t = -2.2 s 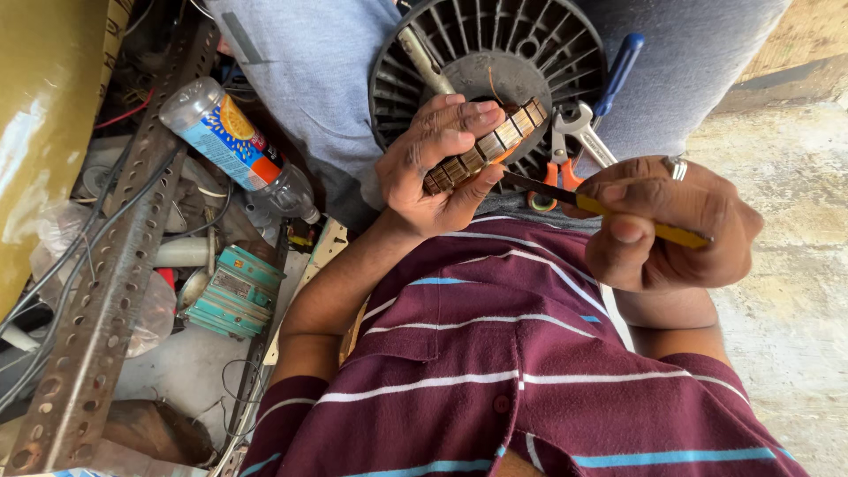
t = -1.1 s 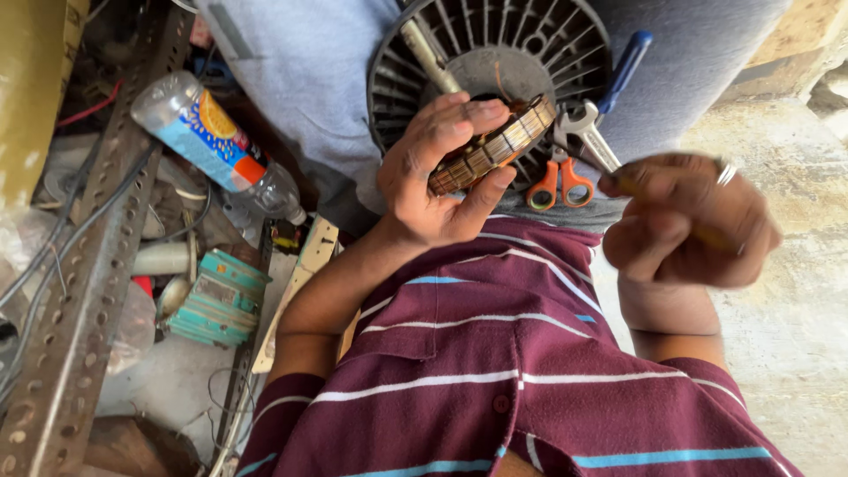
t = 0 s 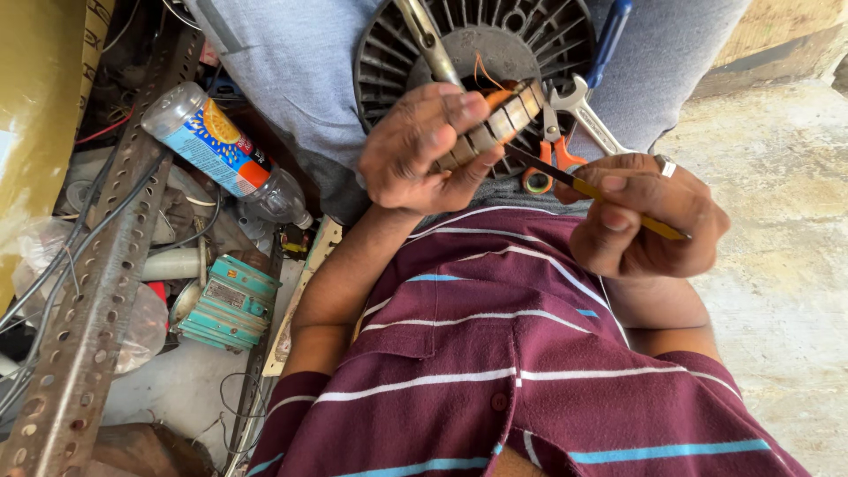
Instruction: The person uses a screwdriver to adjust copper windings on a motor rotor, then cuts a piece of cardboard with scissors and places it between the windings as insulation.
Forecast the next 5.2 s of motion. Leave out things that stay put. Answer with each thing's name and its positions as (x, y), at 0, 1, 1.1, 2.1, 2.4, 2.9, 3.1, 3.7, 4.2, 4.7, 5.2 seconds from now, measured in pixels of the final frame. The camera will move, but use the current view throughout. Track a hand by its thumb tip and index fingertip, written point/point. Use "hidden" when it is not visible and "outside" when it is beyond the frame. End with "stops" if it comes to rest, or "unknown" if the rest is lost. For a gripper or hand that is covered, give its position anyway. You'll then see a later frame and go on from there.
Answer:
motor rotor with copper windings and shaft: (488, 130) (480, 143) (475, 142) (474, 126) (472, 128) (474, 123) (471, 128) (477, 120) (474, 121) (472, 125) (482, 95)
yellow flat metal blade tool: (598, 193) (557, 151) (542, 150) (581, 164) (582, 138) (547, 131) (517, 125) (510, 128) (508, 126) (515, 71) (521, 30)
left hand: (499, 152)/(443, 123) (494, 161)/(453, 119) (495, 155)/(452, 114) (497, 128)/(454, 76) (498, 125)/(453, 81) (498, 125)/(458, 85) (498, 127)/(459, 90) (501, 122)/(470, 92) (502, 125)/(466, 90) (524, 102)/(492, 71) (515, 47)/(472, 59)
right hand: (610, 197)/(620, 176) (543, 134)/(551, 146) (520, 126)/(538, 140) (604, 156)/(600, 146) (608, 131)/(600, 125) (558, 121)/(560, 125) (554, 127)/(541, 127) (561, 126)/(553, 142) (540, 108)/(546, 126) (515, 64)/(530, 83) (598, 166)/(625, 125)

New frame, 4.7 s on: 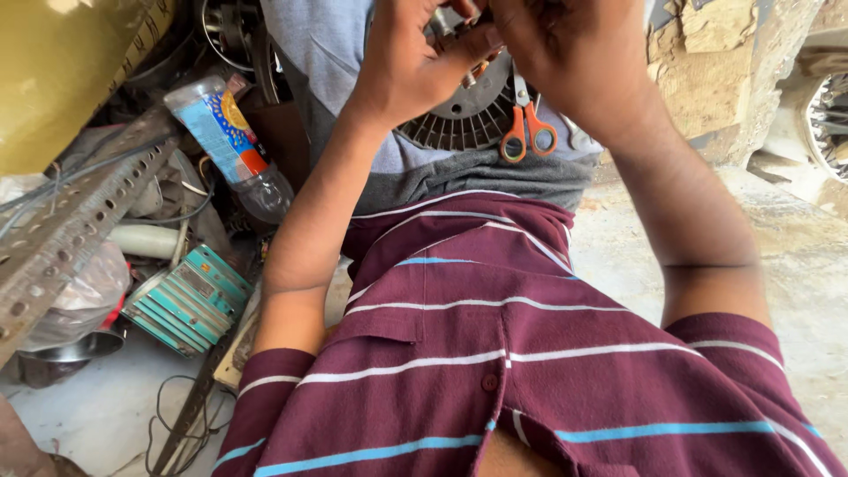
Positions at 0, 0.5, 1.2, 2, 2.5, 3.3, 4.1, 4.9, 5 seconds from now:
motor rotor with copper windings and shaft: (464, 56) (467, 65) (452, 70) (450, 67) (452, 70) (443, 46) (442, 45) (445, 109) (446, 116)
yellow flat metal blade tool: (498, 23) (500, 9) (493, 1) outside (497, 4) outside (379, 8) (416, 169) (420, 177)
silver open-ended wrench: hidden (561, 107) hidden hidden outside (561, 132) stops
left hand: (507, 31)/(480, 13) (496, 23)/(460, 35) (483, 37)/(494, 19) (484, 45)/(493, 30) (487, 40)/(496, 18) outside (388, 29)/(397, 33) (427, 167)/(415, 150) (433, 169)/(416, 156)
right hand: outside/(512, 10) (566, 148)/(587, 108) outside/(654, 4) (591, 55)/(617, 75) (661, 15)/(658, 46) (556, 107)/(576, 85) (451, 68)/(480, 43) (504, 142)/(498, 139) (503, 150)/(498, 142)

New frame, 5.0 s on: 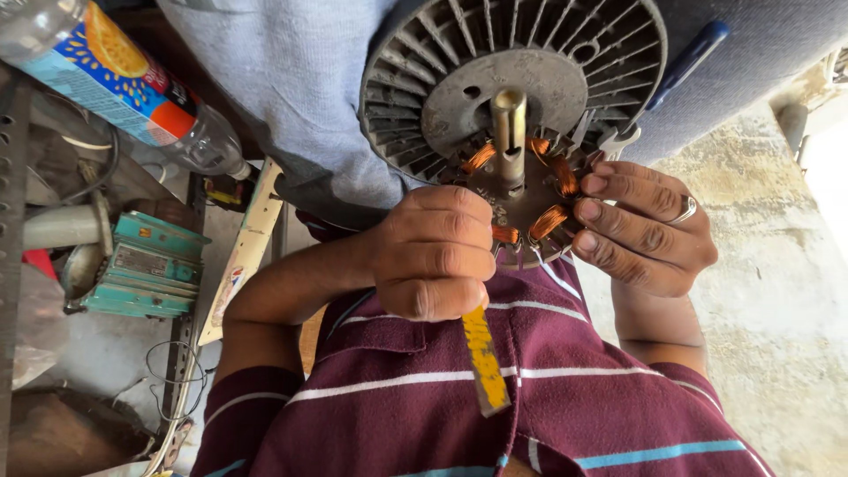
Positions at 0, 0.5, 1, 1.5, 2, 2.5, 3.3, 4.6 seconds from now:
motor rotor with copper windings and shaft: (517, 199) (507, 186) (514, 198) (539, 202) (596, 200) (590, 204) (578, 163) (591, 158)
yellow flat metal blade tool: (477, 331) (481, 326) (458, 327) (466, 285) (651, 399) (785, 368) (803, 372) (721, 352)
left hand: (492, 307)/(473, 291) (487, 280)/(478, 283) (475, 278)/(458, 280) (485, 278)/(469, 247) (550, 329)/(575, 351) (605, 283)/(583, 302) (585, 245)/(583, 260) (610, 250)/(606, 237)
right hand: (576, 245)/(576, 241) (573, 237)/(573, 235) (545, 265)/(538, 270) (551, 265)/(599, 219) (622, 419)/(623, 367) (809, 413)/(797, 339) outside/(821, 336) (748, 360)/(753, 344)

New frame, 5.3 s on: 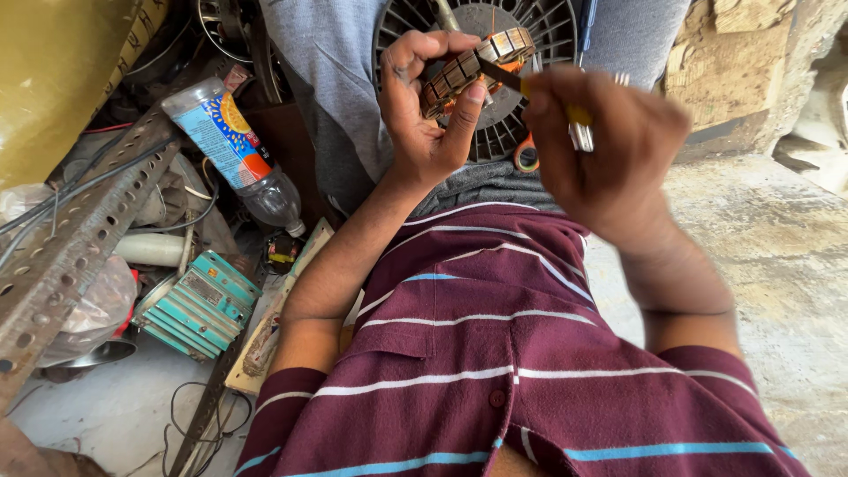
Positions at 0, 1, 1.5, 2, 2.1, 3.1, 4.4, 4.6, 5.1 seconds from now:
motor rotor with copper windings and shaft: (477, 70) (470, 91) (469, 88) (475, 67) (474, 66) (473, 70) (477, 69) (478, 76) (479, 64)
yellow flat metal blade tool: (533, 91) (489, 56) (480, 41) (471, 25) (468, 23) (484, 23) (477, 20) (476, 33) (473, 13)
left hand: (480, 87)/(439, 44) (483, 93)/(462, 62) (480, 93)/(459, 55) (480, 39)/(467, 17) (476, 39)/(468, 14) (487, 61)/(481, 32) (487, 57)/(475, 26) (487, 60)/(475, 22) (480, 60)/(469, 26)
right hand: (547, 92)/(548, 95) (517, 41)/(526, 59) unknown

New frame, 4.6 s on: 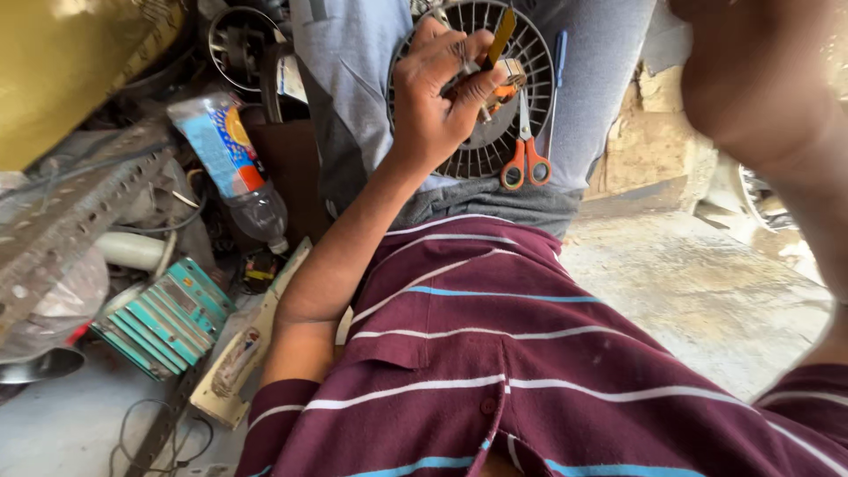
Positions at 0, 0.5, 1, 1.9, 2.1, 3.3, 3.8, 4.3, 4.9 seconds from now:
motor rotor with copper windings and shaft: (490, 86) (491, 76) (493, 84) (482, 81) (479, 86) (501, 61) (499, 64) (495, 70) (493, 89)
yellow flat metal blade tool: (498, 42) (497, 23) (502, 34) (535, 45) (525, 19) (589, 114) (569, 87) (553, 74) (535, 59)
left hand: (507, 67)/(498, 33) (500, 67)/(493, 35) (500, 69)/(492, 35) (498, 82)/(474, 37) (497, 84)/(478, 49) (516, 67)/outside (512, 68)/(478, 14) (504, 76)/(471, 59) (514, 88)/(486, 61)
right hand: (582, 51)/(614, 58) (591, 56)/(606, 53) (627, 51)/(652, 57) (497, 28)/(508, 31) (506, 23)/(519, 27) (565, 109)/(563, 99) (524, 62)/(534, 61) (502, 78)/(513, 80) (508, 66)/(535, 69)

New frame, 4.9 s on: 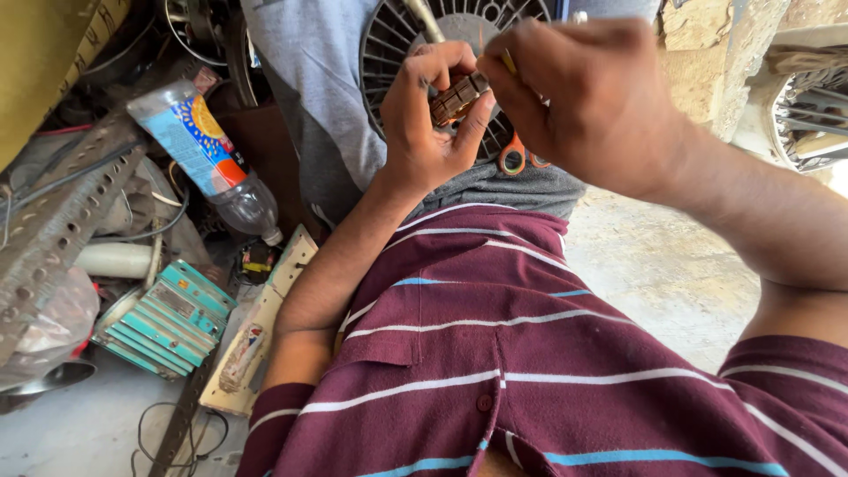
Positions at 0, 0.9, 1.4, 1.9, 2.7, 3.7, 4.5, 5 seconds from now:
motor rotor with copper windings and shaft: (470, 93) (464, 47) (454, 63) hidden hidden hidden hidden (466, 59)
yellow flat metal blade tool: (513, 66) outside (476, 6) (481, 30) (489, 68) (479, 59) (480, 52) (503, 29)
silver open-ended wrench: (587, 109) (587, 109) (654, 74) (610, 50) (584, 59) (674, 14) (607, 61) (584, 76)
left hand: (494, 90)/(462, 63) (483, 18)/outside (479, 35)/outside (476, 80)/(471, 52) (490, 74)/(484, 39) (487, 66)/(481, 36) (483, 67)/(474, 32) (491, 75)/outside
right hand: (483, 74)/(513, 78) (565, 71)/(605, 50) (654, 96)/(656, 67) (593, 118)/(593, 40) (597, 105)/(646, 123) (665, 80)/(697, 124) (668, 75)/(665, 110) (564, 99)/(584, 133)

